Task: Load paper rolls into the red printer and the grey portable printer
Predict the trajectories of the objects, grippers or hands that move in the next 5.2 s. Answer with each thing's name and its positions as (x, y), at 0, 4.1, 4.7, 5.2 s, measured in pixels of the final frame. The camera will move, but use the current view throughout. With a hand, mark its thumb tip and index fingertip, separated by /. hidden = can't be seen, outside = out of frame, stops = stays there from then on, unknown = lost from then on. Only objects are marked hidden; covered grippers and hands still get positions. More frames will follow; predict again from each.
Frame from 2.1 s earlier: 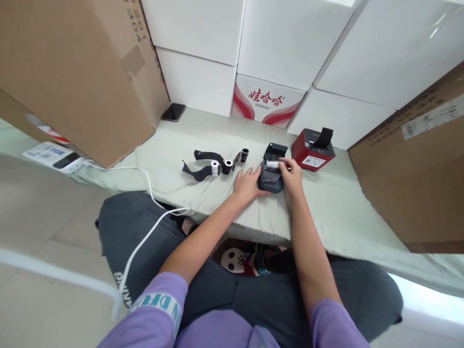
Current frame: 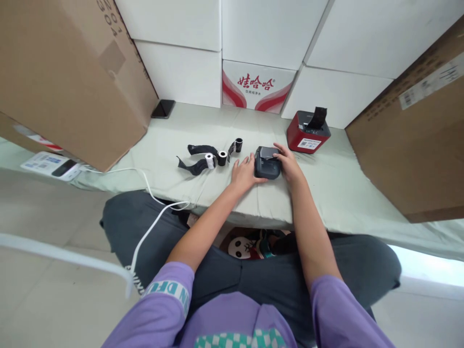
grey portable printer: (268, 163) (265, 161) (324, 164) (325, 168)
left hand: (267, 180)/(256, 153) (140, 123)/(208, 97) (247, 126)/(265, 139) (294, 140)/(289, 132)
right hand: (272, 156)/(271, 144) (252, 169)/(275, 154) (311, 169)/(329, 162) (340, 125)/(332, 131)

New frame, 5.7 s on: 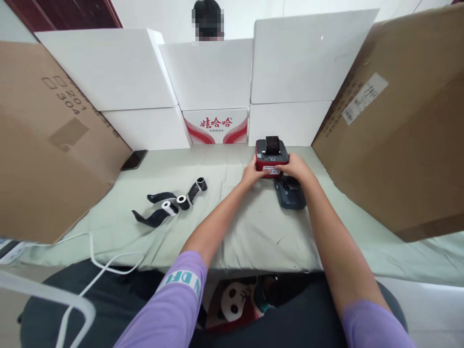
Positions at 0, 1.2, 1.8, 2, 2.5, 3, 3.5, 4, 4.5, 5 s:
red printer: (271, 159) (232, 197) stops
black paper roll with white core: hidden hidden (232, 185) (232, 185) (232, 185) (232, 193) (232, 190) (227, 182) (157, 167) (168, 175)
left hand: (273, 172)/(261, 152) (213, 200)/(215, 193) (214, 198)/(217, 191) (216, 196)/(217, 189) (219, 187)/(225, 184) (225, 180)/(232, 181) (230, 191)/(236, 191) (223, 188)/(229, 174) (161, 168)/(153, 165) (172, 177)/(166, 176)
right hand: (276, 169)/(278, 163) (243, 215)/(248, 204) (242, 218)/(247, 200) stops

